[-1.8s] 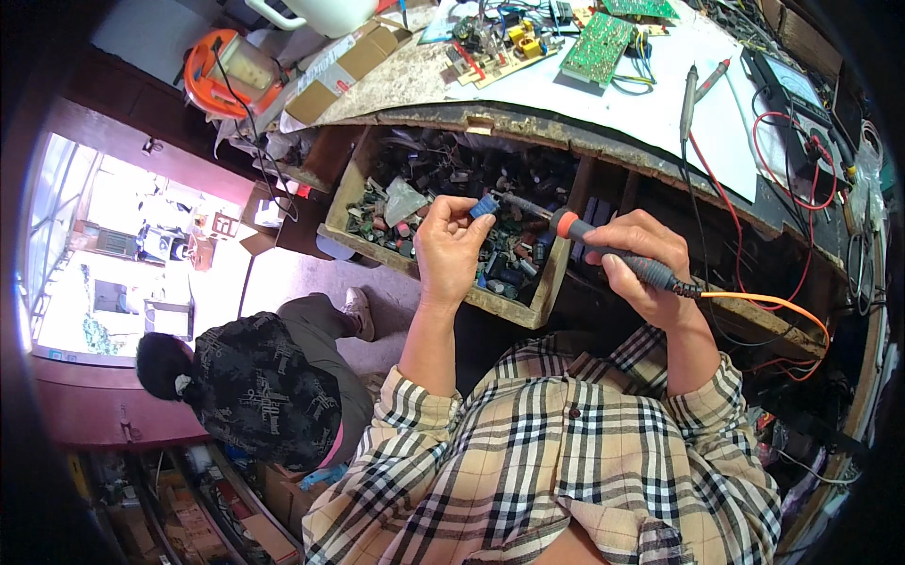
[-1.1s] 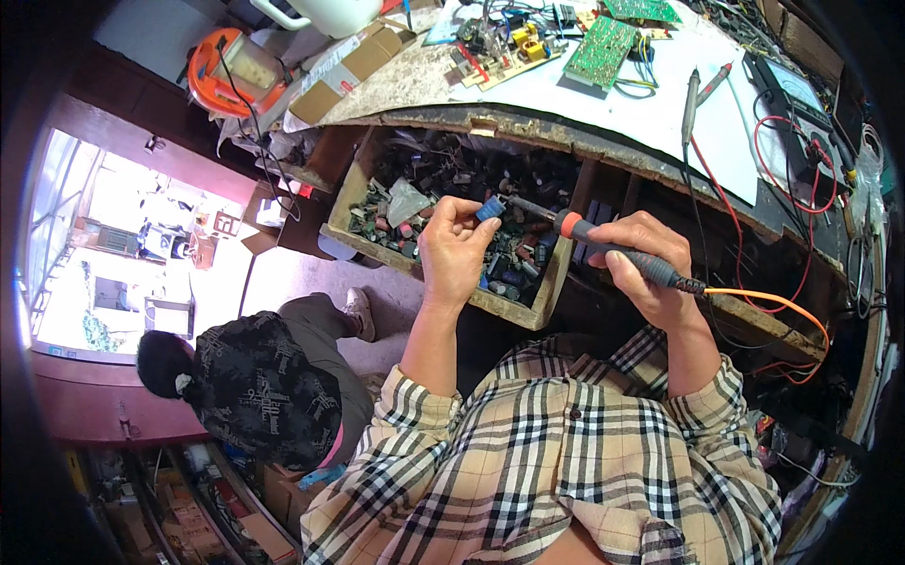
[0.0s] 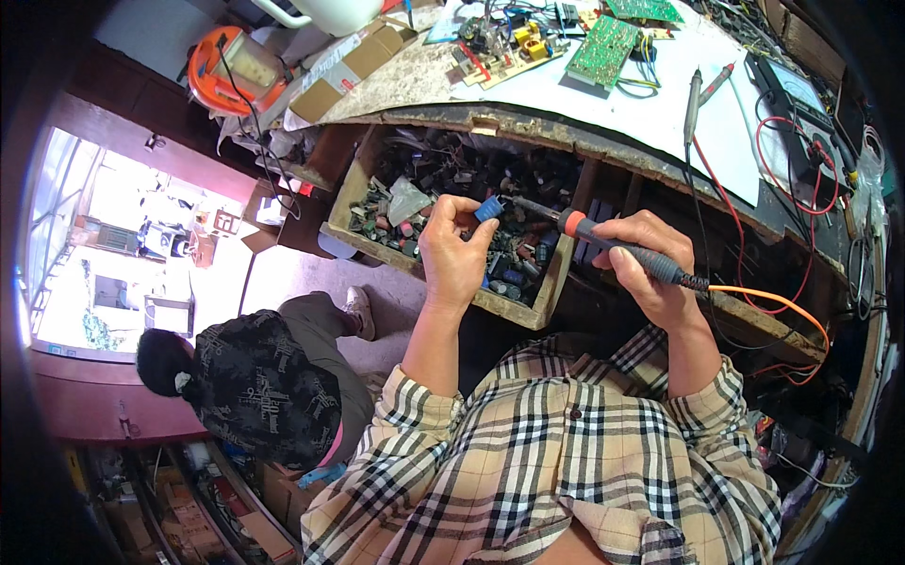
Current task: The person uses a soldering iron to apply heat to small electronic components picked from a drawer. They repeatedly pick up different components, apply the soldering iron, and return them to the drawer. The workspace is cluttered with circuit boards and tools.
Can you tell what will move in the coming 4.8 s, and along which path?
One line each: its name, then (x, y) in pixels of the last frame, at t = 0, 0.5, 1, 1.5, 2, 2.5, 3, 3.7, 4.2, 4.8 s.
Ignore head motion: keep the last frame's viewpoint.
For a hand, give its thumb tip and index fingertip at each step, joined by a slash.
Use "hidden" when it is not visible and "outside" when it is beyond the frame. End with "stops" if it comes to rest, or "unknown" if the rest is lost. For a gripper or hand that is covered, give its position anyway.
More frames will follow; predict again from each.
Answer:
soldering iron with grey and orange handle: (594, 230) (595, 228) (593, 231) (594, 230) (595, 229) (599, 223) (618, 218) (631, 211) (628, 211) (636, 195)
blue capacitor: (488, 209) (490, 212) (485, 208) (483, 206) (486, 208) (465, 201) (439, 202) (429, 198) stops
left hand: (491, 223)/(475, 209) (489, 224)/(476, 208) (492, 221)/(471, 210) (490, 218)/(469, 210) (491, 221)/(471, 215) (474, 210)/(454, 207) (443, 215)/(424, 209) (495, 238)/(487, 213) (480, 226)/(469, 211) (574, 190)/(578, 169)
right hand: (612, 254)/(599, 231) (617, 247)/(603, 225) (616, 254)/(601, 231) (615, 254)/(602, 231) (621, 252)/(605, 228) (618, 244)/(607, 223) (644, 234)/(630, 214) (658, 226)/(645, 206) (651, 230)/(640, 208) (649, 219)/(644, 194)

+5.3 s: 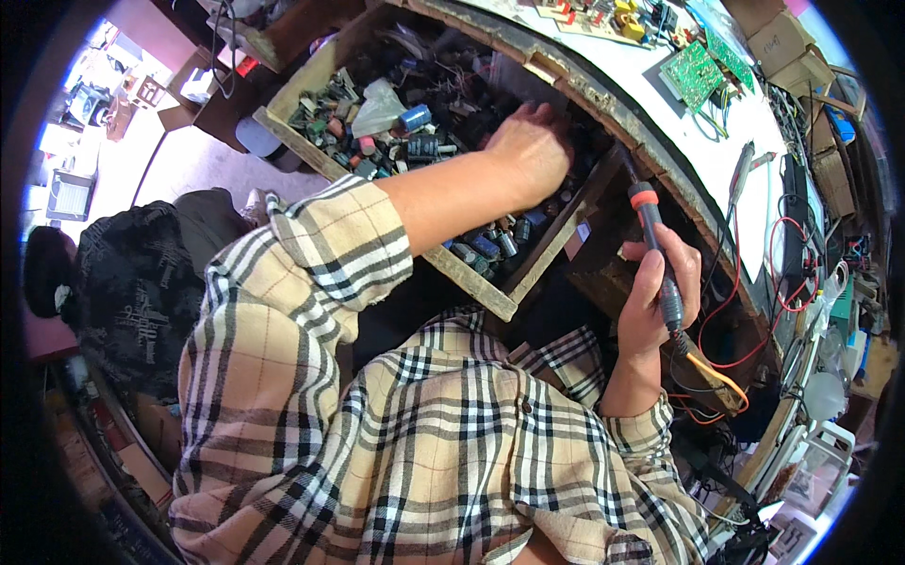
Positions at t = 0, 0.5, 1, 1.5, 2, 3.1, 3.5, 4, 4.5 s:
soldering iron with grey and orange handle: (649, 213) (679, 325) (686, 330) (678, 321) (616, 216) (596, 228) stops
black capacitor: hidden hidden hidden hidden (460, 121) (466, 142) stops
left hand: (547, 161)/(552, 148) (602, 134)/(602, 128) (600, 131)/(606, 116) (567, 147)/(567, 135) (472, 145)/(475, 112) (476, 163)/(460, 145) (474, 161)/(463, 137) (472, 163)/(463, 137) (474, 162)/(460, 145)
right hand: (653, 250)/(659, 225) (676, 373)/(691, 342) (683, 375)/(698, 342) (676, 362)/(687, 332) (638, 256)/(633, 225) (612, 264)/(609, 242) (606, 265)/(604, 240) stops

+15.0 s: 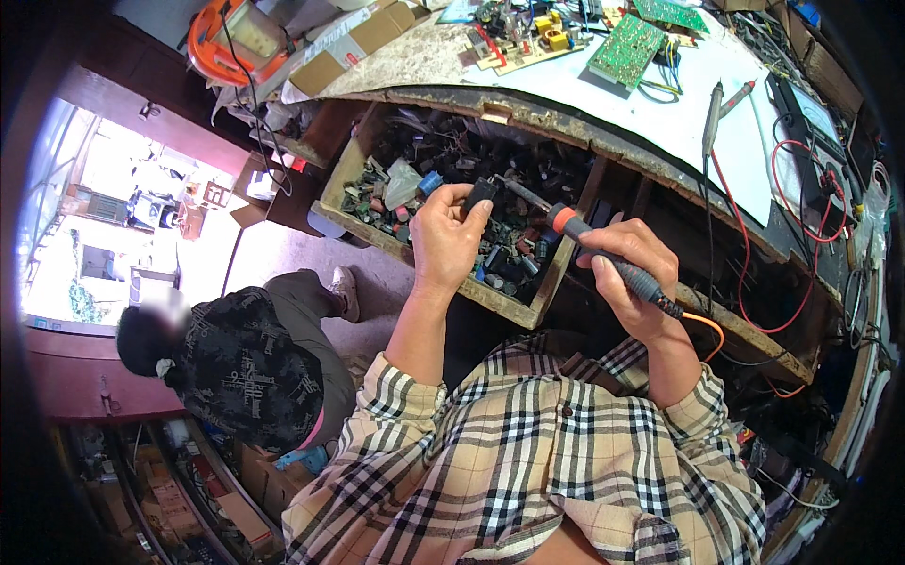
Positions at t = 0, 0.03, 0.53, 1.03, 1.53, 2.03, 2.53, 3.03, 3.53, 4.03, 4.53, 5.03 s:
right hand: (597, 265)/(586, 239) (598, 265)/(586, 240) (599, 262)/(588, 240) (597, 264)/(587, 242) (601, 264)/(590, 242) (601, 264)/(590, 242) (601, 270)/(590, 245) (597, 278)/(581, 253) (601, 273)/(587, 247) (606, 270)/(593, 245) (604, 268)/(593, 242) (613, 256)/(603, 231)

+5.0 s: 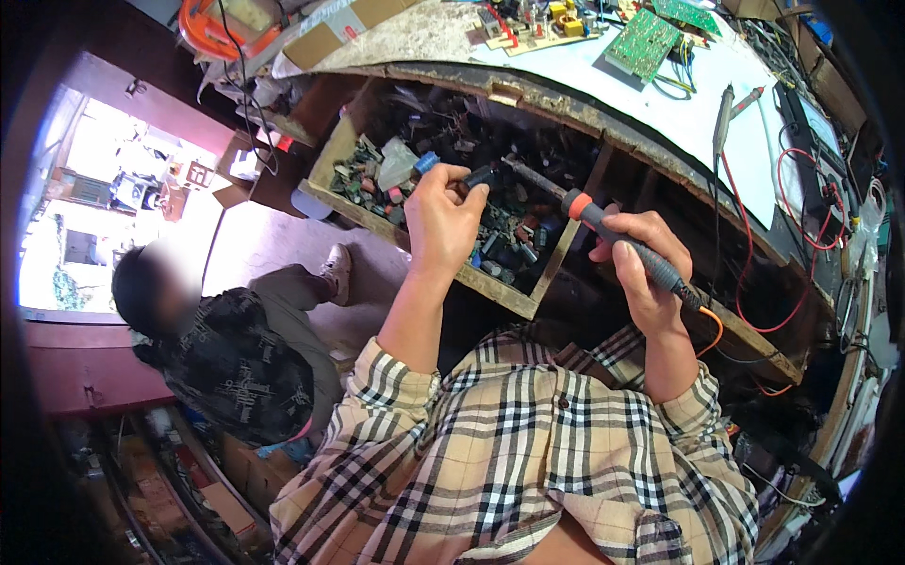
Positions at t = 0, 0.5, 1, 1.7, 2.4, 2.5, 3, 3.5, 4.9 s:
soldering iron with grey and orange handle: (594, 218) (628, 212) (651, 205) (656, 200) (659, 196) (662, 196) (660, 200) (654, 204) (648, 206)
black capacitor: (481, 178) (497, 190) (511, 192) (516, 204) (522, 216) stops
clear plastic bag: hidden (506, 112) (506, 112) (506, 112) (525, 105) (529, 106) (530, 114) (450, 94) (431, 118)
left hand: (482, 190)/(467, 182) (502, 202)/(486, 184) (513, 203)/(501, 181) (528, 201)/(513, 205) (506, 118)/(501, 107) (506, 119)/(502, 113) (504, 138)/(509, 130) (426, 104)/(417, 109) (528, 138)/(518, 113)
right hand: (616, 249)/(608, 223) (652, 227)/(643, 208) (680, 217)/(668, 203) (687, 217)/(674, 200) (688, 216)/(678, 197) (689, 216)/(679, 196) (688, 221)/(678, 202) (685, 225)/(673, 205) (672, 227)/(664, 208)

